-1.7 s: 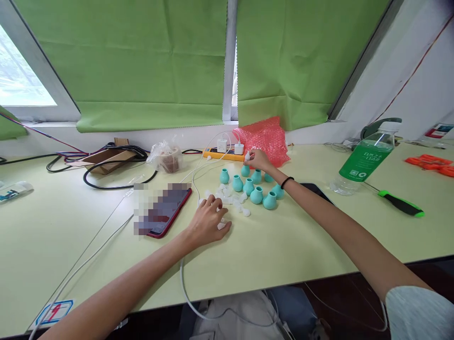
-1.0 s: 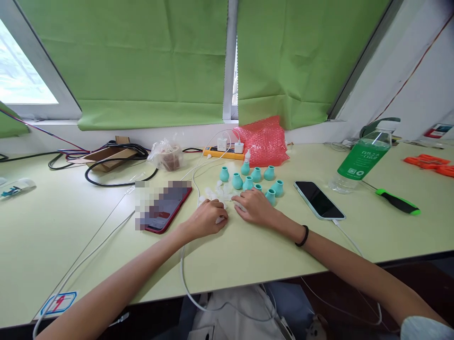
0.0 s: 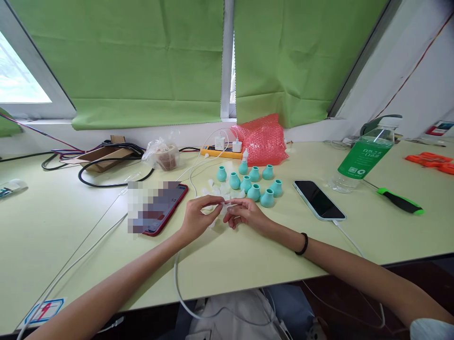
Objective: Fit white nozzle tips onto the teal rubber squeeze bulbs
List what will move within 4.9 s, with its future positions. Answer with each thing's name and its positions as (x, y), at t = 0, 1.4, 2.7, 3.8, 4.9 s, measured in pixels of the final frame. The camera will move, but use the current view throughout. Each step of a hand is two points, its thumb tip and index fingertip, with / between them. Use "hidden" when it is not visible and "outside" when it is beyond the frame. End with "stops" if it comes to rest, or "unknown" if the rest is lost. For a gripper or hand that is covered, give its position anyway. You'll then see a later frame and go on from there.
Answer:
teal rubber squeeze bulb: (254, 193) (254, 193) (254, 193) (253, 188) (240, 208)
left hand: (222, 206)/(225, 202) (225, 211)/(232, 203) (227, 208)/(227, 197) (228, 208)/(223, 199) (229, 213)/(233, 212)
right hand: (228, 209)/(223, 205) (231, 202)/(225, 207) (231, 206)/(225, 202) (247, 186)/(258, 185) (239, 206)/(236, 206)

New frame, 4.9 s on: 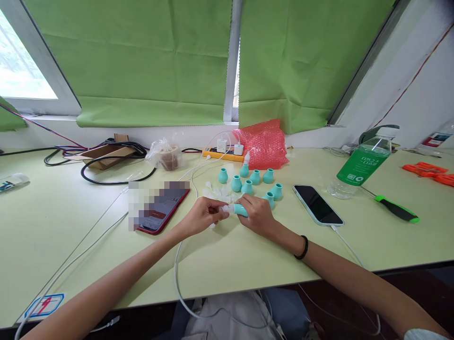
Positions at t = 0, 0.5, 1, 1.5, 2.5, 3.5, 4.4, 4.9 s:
teal rubber squeeze bulb: (241, 210) (241, 215) (247, 202) (243, 210) (232, 225) (242, 210) (235, 213) (240, 218)
translucent white nozzle base: (228, 209) (230, 217) (237, 197) (233, 206) (223, 225) (235, 207) (226, 210) (227, 204)
left hand: (230, 214)/(234, 213) (230, 221)/(238, 218) (212, 200)/(219, 194) (211, 209)/(209, 207) (220, 207)/(222, 204) (221, 200)/(221, 199) (220, 200)/(222, 200) (219, 194)/(228, 198)
right hand: (240, 208)/(237, 208) (235, 223)/(240, 223) (233, 203)/(235, 204) (229, 211)/(232, 209) (226, 228)/(223, 224) (231, 213)/(230, 205) (226, 214)/(225, 208) (228, 206)/(225, 214)

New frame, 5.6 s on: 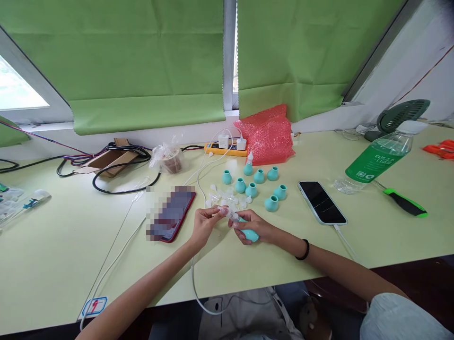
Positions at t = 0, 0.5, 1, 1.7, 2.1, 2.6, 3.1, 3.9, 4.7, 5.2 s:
teal rubber squeeze bulb: (249, 233) (246, 222) (245, 227) (243, 224) (242, 227) (273, 189) (266, 186) stops
translucent white nozzle base: (234, 217) (236, 219) (235, 219) (233, 218) (233, 221) (273, 183) (269, 177) stops
white nozzle tip: (228, 212) (228, 214) (229, 215) (228, 214) (227, 218) (271, 180) (271, 173) stops
left hand: (226, 211)/(231, 214) (228, 211)/(231, 219) (227, 213)/(231, 221) (227, 213)/(233, 217) (232, 217)/(235, 225) (224, 212)/(231, 206) (218, 214)/(226, 207) (218, 212)/(227, 202) (219, 212)/(220, 207) (214, 208)/(219, 208)
right hand: (233, 226)/(232, 227) (234, 227)/(236, 227) (232, 229)/(234, 227) (231, 228)/(230, 225) (231, 230)/(230, 225) (264, 185)/(261, 182) (266, 180)/(268, 173) (251, 199)/(250, 189) (242, 212)/(237, 205) (241, 213)/(237, 211)

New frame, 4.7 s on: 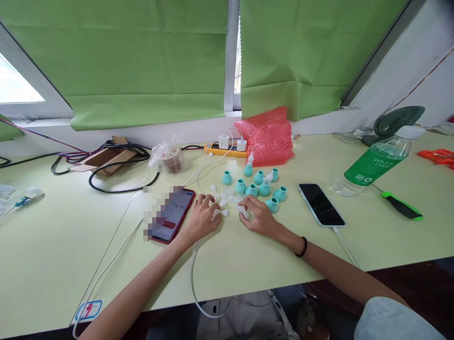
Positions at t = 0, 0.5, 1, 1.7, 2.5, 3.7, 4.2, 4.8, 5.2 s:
translucent white nozzle base: (241, 209) (243, 213) (240, 211) (236, 212) (234, 214) (234, 214) (234, 214) (236, 213) (232, 216)
left hand: (219, 214)/(220, 208) (214, 209)/(219, 209) (219, 213)/(220, 214) (220, 211)/(224, 210) (228, 216)/(230, 215) (229, 216)/(230, 215) (227, 219)/(234, 212) (229, 223)/(237, 212) (233, 220)/(234, 208)
right hand: (242, 213)/(238, 207) (242, 214)/(237, 213) (241, 215)/(239, 210) (238, 216)/(237, 210) (236, 219)/(234, 212) (235, 220)/(234, 213) (236, 219)/(235, 212) (237, 216)/(237, 211) (238, 221)/(239, 216)

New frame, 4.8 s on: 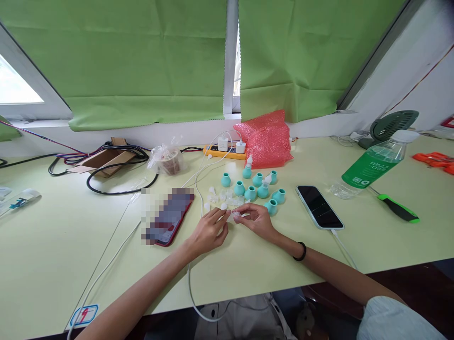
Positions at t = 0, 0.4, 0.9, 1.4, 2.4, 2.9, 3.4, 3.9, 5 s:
teal rubber squeeze bulb: (250, 194) (250, 194) (250, 194) (250, 194) (236, 228) (245, 213) (246, 220) stops
translucent white nozzle base: (235, 215) (230, 218) (229, 221) (226, 215) (224, 210) (228, 214) (230, 218) (233, 222) (230, 224)
left hand: (227, 226)/(236, 214) (232, 222)/(233, 210) (233, 226)/(236, 218) (231, 222)/(230, 210) (228, 219)/(227, 205) (231, 217)/(234, 216) (232, 220)/(235, 221) (233, 223)/(234, 231) (228, 225)/(235, 210)
right hand: (236, 219)/(236, 213) (237, 224)/(238, 218) (235, 227)/(235, 221) (250, 198)/(248, 187) (234, 238)/(232, 225) (239, 216)/(237, 210) (242, 219)/(240, 217) (243, 223)/(239, 221) (235, 232)/(234, 227)

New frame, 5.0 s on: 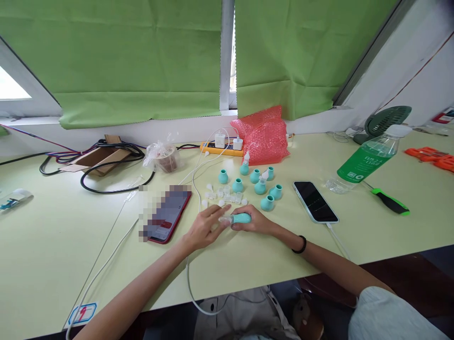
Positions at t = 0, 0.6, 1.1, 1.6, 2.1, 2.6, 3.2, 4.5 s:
teal rubber squeeze bulb: (241, 218) (247, 209) (244, 216) (243, 218) (244, 218) (243, 220) (252, 195) (251, 198)
translucent white nozzle base: (227, 220) (236, 205) (232, 213) (230, 216) (231, 217) (230, 219) (253, 185) (255, 188)
white nozzle tip: hidden (222, 218) (220, 213) (222, 215) (223, 216) (224, 217) (252, 179) (257, 184)
left hand: (225, 222)/(232, 206) (222, 222)/(226, 217) (223, 218)/(223, 209) (224, 220)/(225, 215) (224, 222)/(226, 213) (226, 224)/(228, 215) (216, 211)/(213, 211) (223, 219)/(227, 205)
right hand: (232, 228)/(232, 223) (236, 212)/(238, 210) (235, 219)/(233, 215) (237, 221)/(233, 214) (235, 224)/(232, 216) (234, 225)/(232, 220) (251, 191)/(253, 185) (227, 228)/(222, 210)

